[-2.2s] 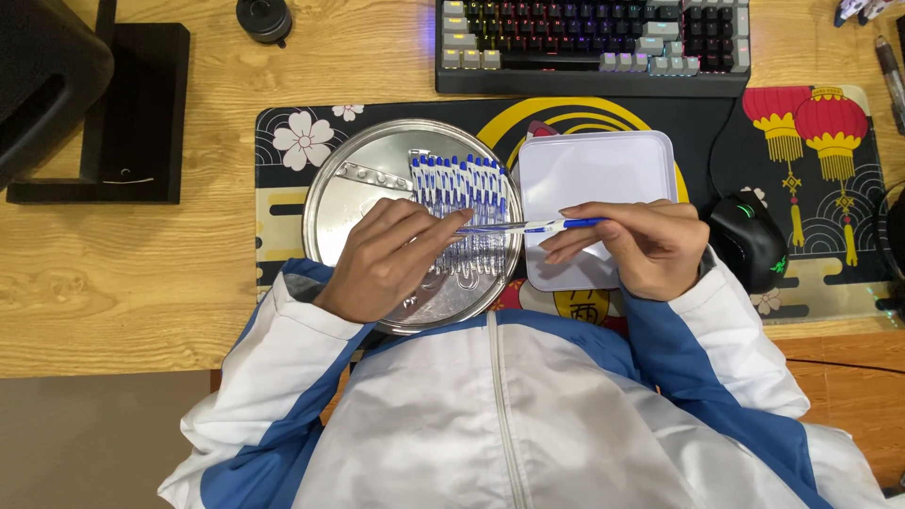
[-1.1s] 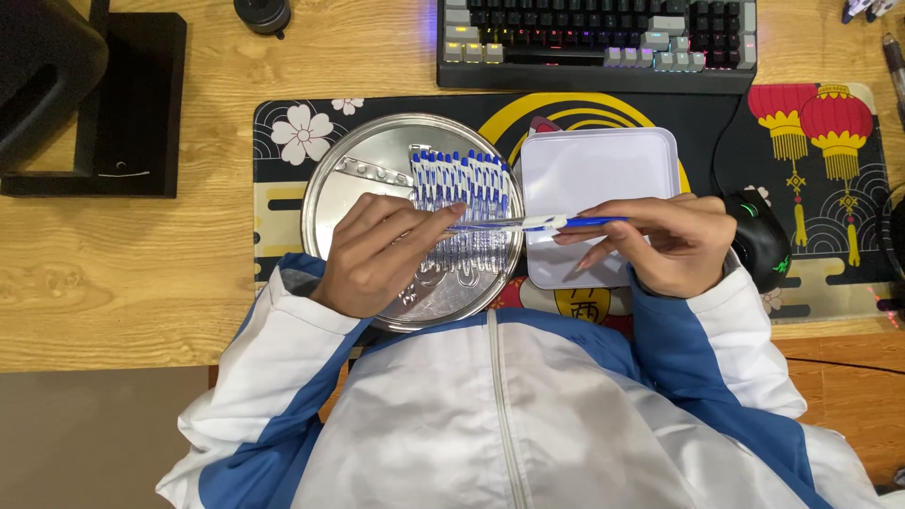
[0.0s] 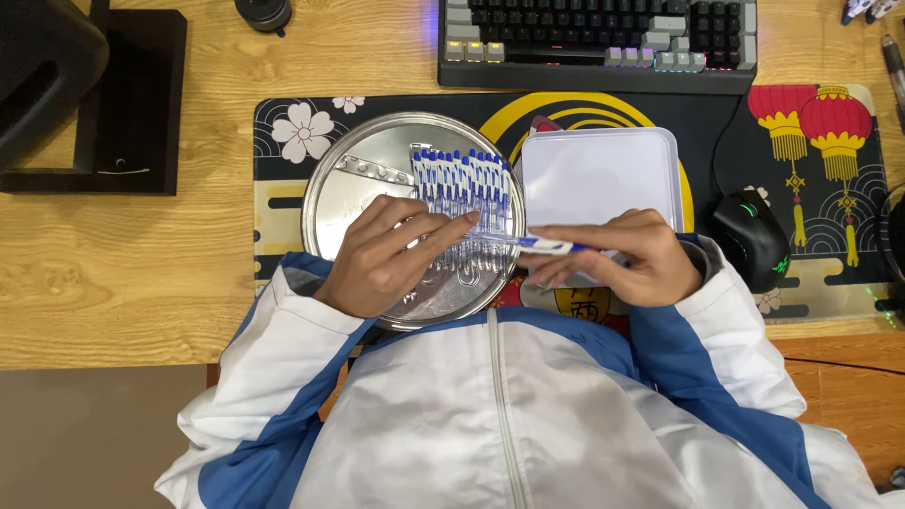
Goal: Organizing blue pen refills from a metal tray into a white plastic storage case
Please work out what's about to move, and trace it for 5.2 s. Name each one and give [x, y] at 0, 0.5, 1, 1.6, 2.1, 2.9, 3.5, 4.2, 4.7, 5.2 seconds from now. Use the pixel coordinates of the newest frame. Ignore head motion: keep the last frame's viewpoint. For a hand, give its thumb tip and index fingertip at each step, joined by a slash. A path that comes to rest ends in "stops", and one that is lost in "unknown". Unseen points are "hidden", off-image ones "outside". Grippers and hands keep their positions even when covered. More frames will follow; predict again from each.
clear pen barrel with white clip: [512, 240] [508, 251] [522, 254] [512, 281] [523, 277] [411, 203] stops
left hand: [454, 237]/[474, 220] [453, 236]/[471, 224] [470, 257]/[488, 243] [480, 267]/[503, 240] [486, 271]/[508, 246] [416, 228]/[399, 176] [388, 212]/[385, 267] [395, 199]/[408, 163] [388, 218]/[394, 257] [399, 202]/[391, 196]
right hand: [574, 257]/[534, 235] [567, 267]/[530, 250] [526, 263]/[513, 247] [571, 300]/[510, 280] [521, 284]/[510, 277] [610, 212]/[606, 269] [606, 209]/[612, 280] [594, 207]/[570, 177] [622, 223]/[614, 257] [604, 213]/[587, 256]

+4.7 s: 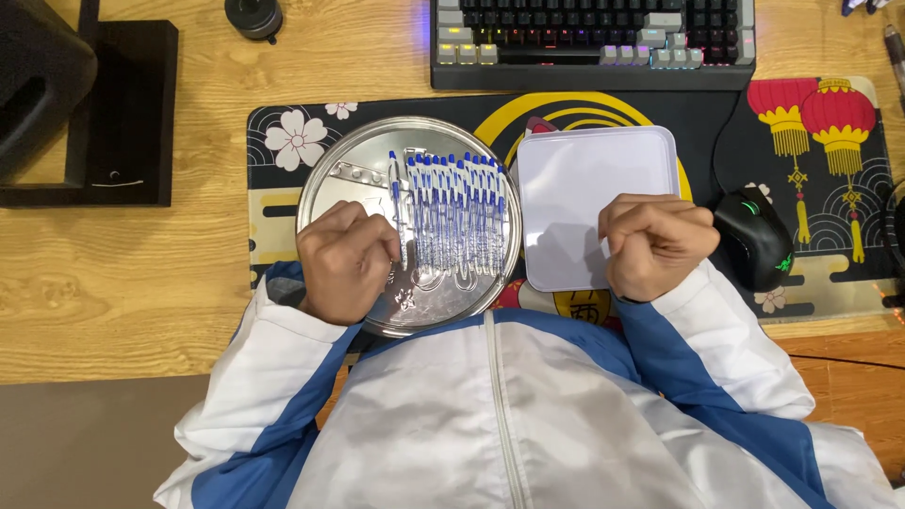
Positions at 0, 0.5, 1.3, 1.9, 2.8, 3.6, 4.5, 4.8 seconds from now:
clear pen barrel with white clip: [399, 211] [399, 211] [382, 194] [474, 231] [461, 219] stops
left hand: [380, 226]/[388, 265] [392, 209]/[383, 203] [388, 208]/[372, 203] [463, 250]/[486, 206] [457, 244]/[469, 209] [458, 244]/[461, 207] stops
right hand: [618, 225]/[610, 260] [598, 216]/[582, 260] [570, 238]/[558, 275] [504, 293]/[479, 301] [487, 273]/[474, 285] [482, 270]/[484, 287] [496, 269]/[495, 290] [483, 270]/[488, 290]

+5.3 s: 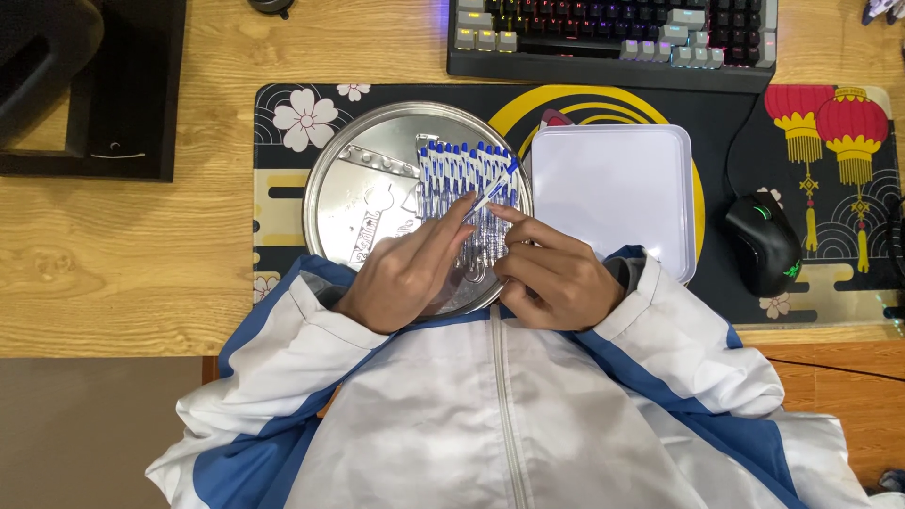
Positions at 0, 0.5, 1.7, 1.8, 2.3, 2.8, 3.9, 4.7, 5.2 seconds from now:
clear pen barrel with white clip: [477, 208] [481, 212] [495, 245] [495, 244] [490, 248] [489, 248] [499, 257] [499, 264] [500, 253]
blue pen plunger: hidden hidden [605, 194] [602, 194] [578, 251] [569, 281] [578, 284] stops
left hand: [471, 237]/[478, 195] [479, 240]/[485, 198] [481, 261]/[473, 250] [478, 258]/[473, 250] [476, 254]/[477, 250] [477, 259]/[473, 254] [489, 267]/[488, 258] [485, 277]/[505, 266] [480, 271]/[502, 260]
right hand: [504, 264]/[500, 282] [505, 270]/[506, 295] [623, 181]/[619, 211] [621, 194]/[620, 202] [576, 262]/[576, 245] [575, 285]/[570, 276] [555, 271]/[538, 245] [547, 272]/[532, 260] [559, 260]/[543, 253]

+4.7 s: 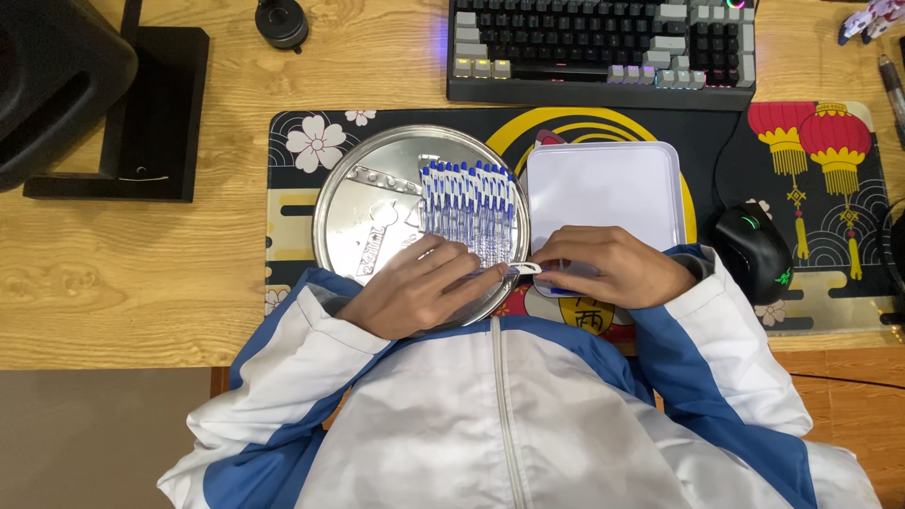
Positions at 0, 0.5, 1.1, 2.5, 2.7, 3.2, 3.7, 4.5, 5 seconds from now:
clear pen barrel with white clip: [498, 271] [498, 261] [495, 249] stops
thin blue ink refill: hidden hidden [554, 243] [633, 251] [642, 274] [638, 286] [635, 292] [636, 290] [637, 261]
left hand: [484, 283]/[503, 273] [479, 277]/[499, 266] [484, 265]/[494, 253] [488, 256]/[490, 242] stops
right hand: [543, 278]/[529, 267] [555, 267]/[539, 261] [583, 245]/[549, 237] [645, 270]/[642, 255] [640, 284]/[637, 270] [635, 297]/[639, 287] [634, 296]/[630, 285] [643, 297]/[630, 290] [630, 268]/[625, 262]

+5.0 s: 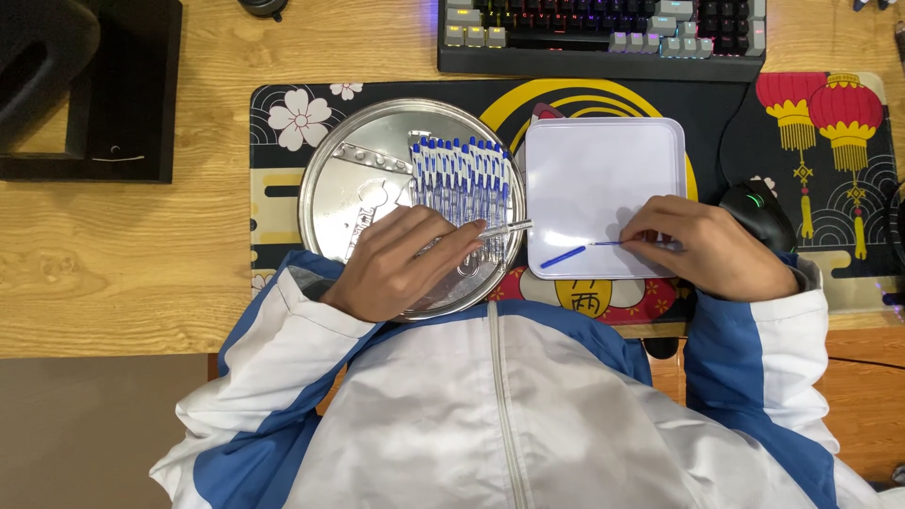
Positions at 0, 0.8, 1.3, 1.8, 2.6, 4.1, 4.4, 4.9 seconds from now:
thin blue ink refill: [636, 242] [654, 266] [644, 267] [639, 269] [620, 283] [655, 257] [634, 252] [637, 261]
right hand: [629, 249]/[623, 243] [688, 256]/[672, 238] [710, 285]/[698, 264] [686, 286]/[674, 275] [648, 303]/[639, 279] [675, 271]/[676, 260] [662, 262]/[658, 246] [675, 259]/[701, 273]

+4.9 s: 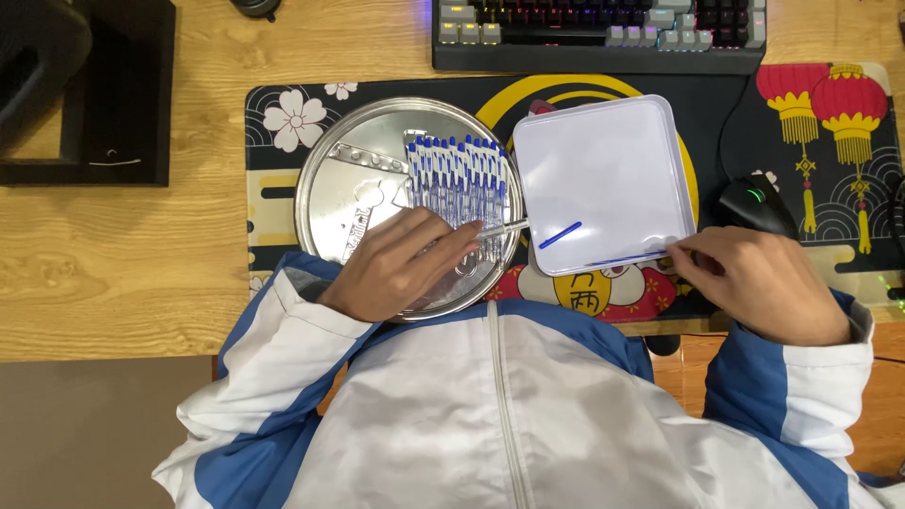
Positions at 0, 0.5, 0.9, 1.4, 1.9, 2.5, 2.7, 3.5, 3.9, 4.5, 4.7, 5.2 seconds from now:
blue pen plunger: [560, 235] [557, 237] [563, 265] [564, 262] [562, 247] [539, 245] stops
thin blue ink refill: [636, 257] hidden hidden hidden hidden [660, 240] stops
left hand: [475, 243]/[480, 226] [477, 246]/[478, 226] [476, 248]/[478, 226] [474, 250]/[483, 235] [476, 249]/[482, 234] [474, 252]/[483, 237] [474, 253]/[483, 238] [477, 254]/[483, 239] [476, 254]/[483, 237] [474, 264]/[492, 251] stops
right hand: [675, 255]/[702, 269] [578, 262]/[565, 232] [584, 276]/[574, 261] [578, 262]/[577, 257] [578, 244]/[569, 244] [550, 253]/[545, 251] [547, 249]/[540, 244] [546, 263]/[554, 261] [555, 242]/[555, 240] [532, 250]/[516, 234] [531, 253]/[518, 240] [545, 246]/[531, 243]

